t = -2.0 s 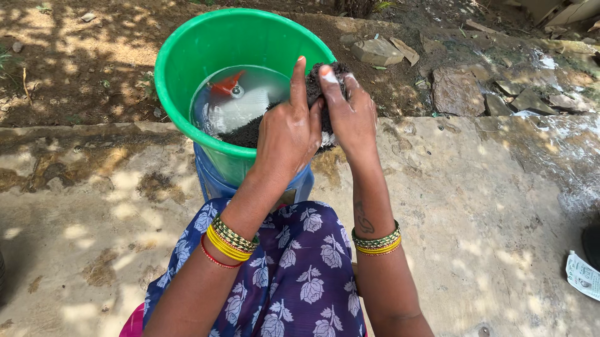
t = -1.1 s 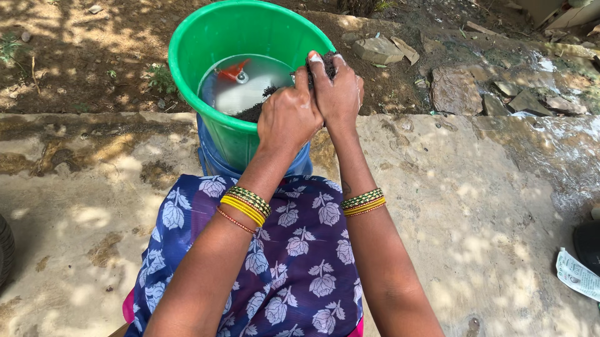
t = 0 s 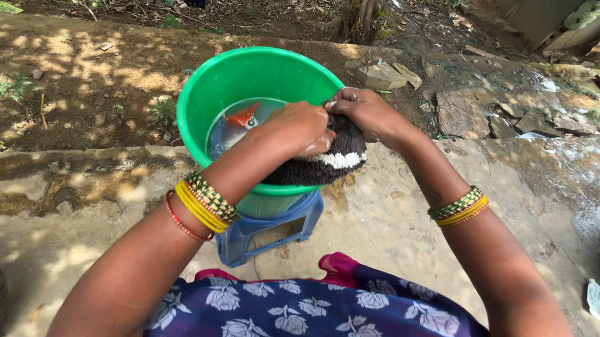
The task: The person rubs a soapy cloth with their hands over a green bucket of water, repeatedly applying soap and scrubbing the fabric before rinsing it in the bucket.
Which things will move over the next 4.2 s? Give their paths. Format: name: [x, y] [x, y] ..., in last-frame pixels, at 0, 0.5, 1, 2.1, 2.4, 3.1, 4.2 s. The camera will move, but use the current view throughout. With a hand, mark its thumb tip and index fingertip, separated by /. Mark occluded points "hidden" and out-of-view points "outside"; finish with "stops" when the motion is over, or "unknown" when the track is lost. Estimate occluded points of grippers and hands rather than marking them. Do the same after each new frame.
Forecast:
dark shaggy cloth with white stripes: [333, 154] [350, 74] [349, 61] [351, 82] [360, 93] [350, 109] [360, 89]
left hand: [322, 135]/[310, 125] [339, 124]/[330, 18] [362, 84]/[363, 47] [381, 78]/[358, 68] [376, 73]/[358, 77] [364, 57]/[347, 82] [368, 85]/[364, 67]
right hand: [330, 102]/[330, 111] [355, 25]/[361, 2] [368, 48]/[357, 35] [359, 85]/[364, 71] [374, 79]/[372, 70] [350, 88]/[355, 90] [382, 67]/[363, 82]

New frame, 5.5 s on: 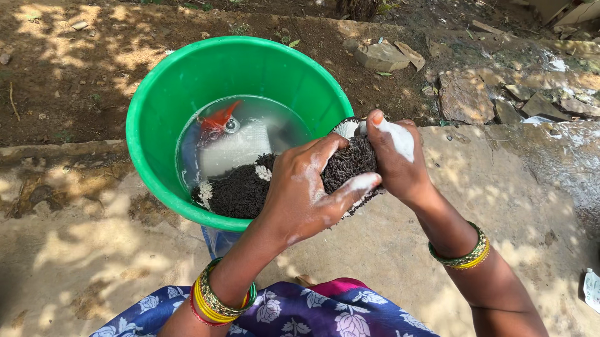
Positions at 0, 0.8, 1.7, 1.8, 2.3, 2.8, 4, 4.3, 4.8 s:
dark shaggy cloth with white stripes: [347, 164] [327, 163] [330, 130] [317, 198] [336, 115] [351, 151] [300, 142] [298, 114] [319, 121]
left hand: [373, 180]/[350, 149] [311, 139]/[318, 134] [278, 149]/[297, 132] [309, 153]/[323, 154] [301, 156]/[312, 137] [374, 138]/[353, 138] [271, 127]/[290, 122] [269, 145]/[286, 117] [285, 144]/[296, 124]
right hand: [369, 123]/[376, 153] [331, 140]/[333, 68] [277, 253]/[277, 167] [311, 171]/[313, 67] [292, 222]/[283, 130] [356, 87]/[321, 117] [306, 38]/[301, 50] [277, 228]/[266, 150] [301, 264]/[283, 176]

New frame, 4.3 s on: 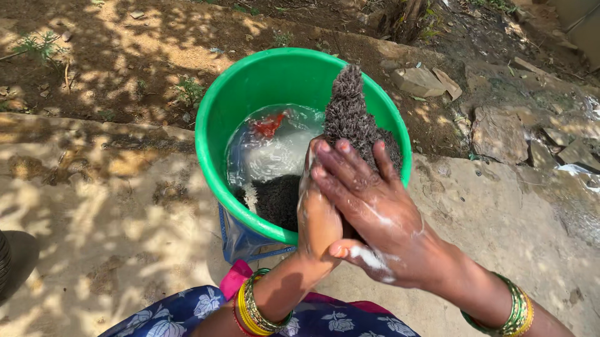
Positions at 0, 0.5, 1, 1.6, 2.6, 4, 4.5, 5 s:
dark shaggy cloth with white stripes: [356, 136] [372, 145] [382, 154] [375, 171] [384, 177] [383, 201] [402, 186] [393, 183]
left hand: [321, 161]/[336, 136] [331, 162]/[340, 142] [339, 164]/[349, 146] [344, 162]/[357, 145] [360, 175]/[370, 155] [382, 174]/[371, 133] [396, 220]/[393, 153] [378, 224]/[379, 161]
right hand: [328, 246]/[323, 168] [345, 286]/[334, 194] [358, 277]/[351, 200] [399, 214]/[411, 138] [423, 194]/[426, 147] [380, 174]/[389, 167] [421, 121]/[399, 128] [402, 133]/[383, 99]

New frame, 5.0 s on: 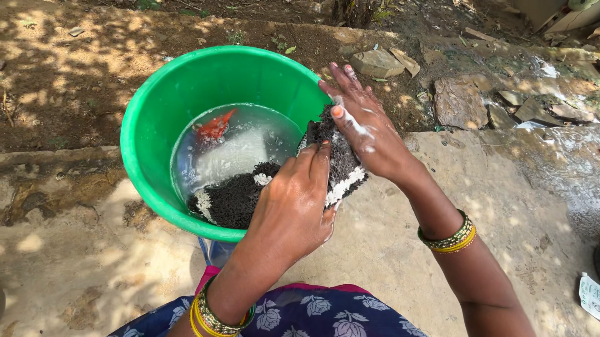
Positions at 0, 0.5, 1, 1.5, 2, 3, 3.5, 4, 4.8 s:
dark shaggy cloth with white stripes: [339, 164] [339, 162] [323, 164] [349, 146] [344, 162] [340, 163] [340, 154] [313, 156] [318, 141]
left hand: [332, 206]/[322, 144] [330, 210]/[332, 150] [328, 206]/[330, 181] [327, 213]/[342, 174] [361, 198]/[343, 149] [327, 186]/[324, 180] [329, 189]/[330, 167] [344, 196]/[343, 182] [339, 200]/[336, 190]
right hand: [335, 113]/[320, 81] [337, 114]/[318, 83] [339, 181]/[306, 126] [343, 184]/[302, 125] [348, 108]/[322, 95] [329, 141]/[325, 143] [341, 102]/[325, 81] [331, 220]/[287, 152] [307, 210]/[306, 175]

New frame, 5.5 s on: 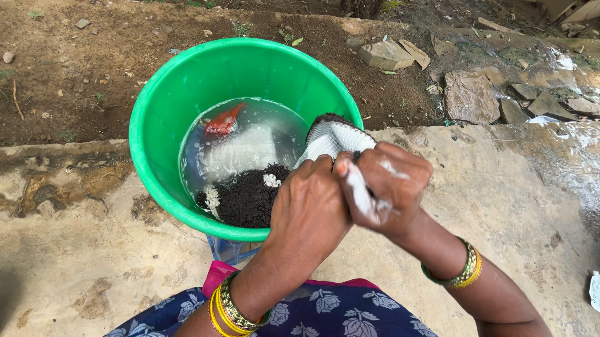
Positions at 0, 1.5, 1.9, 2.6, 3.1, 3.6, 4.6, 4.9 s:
dark shaggy cloth with white stripes: [337, 145] [341, 149] [347, 154] [377, 147] [353, 132] [351, 151] [343, 159] [360, 144]
left hand: [346, 188]/[342, 166] [349, 197]/[335, 187] [344, 202]/[339, 186] [379, 212]/[371, 183] [323, 159]/[304, 128] [345, 154]/[321, 131] [371, 177]/[342, 186] [354, 165]/[346, 167]
right hand: [340, 162]/[358, 187] [335, 171]/[356, 194] [362, 104]/[358, 122] [421, 101]/[345, 60] [331, 179]/[332, 141] [384, 119]/[370, 125] [335, 111]/[302, 100] [385, 102]/[342, 71]

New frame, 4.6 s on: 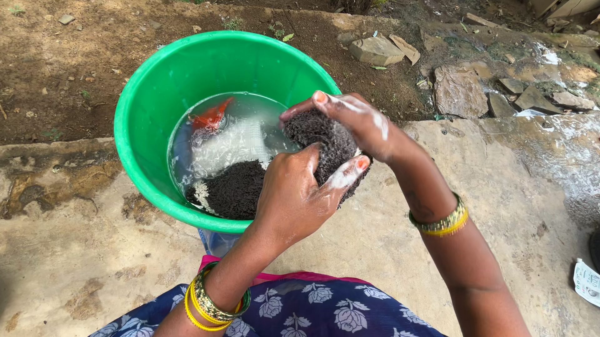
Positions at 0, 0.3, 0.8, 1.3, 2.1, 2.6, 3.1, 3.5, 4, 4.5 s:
dark shaggy cloth with white stripes: [333, 150] [350, 134] [338, 163] [332, 152] [345, 144] [334, 152] [342, 150] [324, 143] [339, 153] [325, 167]
left hand: [360, 166]/[332, 177] [343, 155]/[336, 158] [338, 152]/[328, 155] [342, 171]/[325, 133] [330, 167]/[323, 147] [328, 162]/[321, 157] [352, 163]/[328, 154] [326, 171]/[323, 173] [347, 166]/[327, 163] [332, 173]/[319, 166]
right hand: [323, 101]/[291, 92] [372, 90]/[331, 62] [346, 125]/[351, 134] [353, 153]/[323, 107] [367, 142]/[331, 88] [317, 135]/[327, 128] [334, 105]/[320, 109] [321, 151]/[325, 140] [339, 115]/[310, 100] [305, 135]/[274, 99]

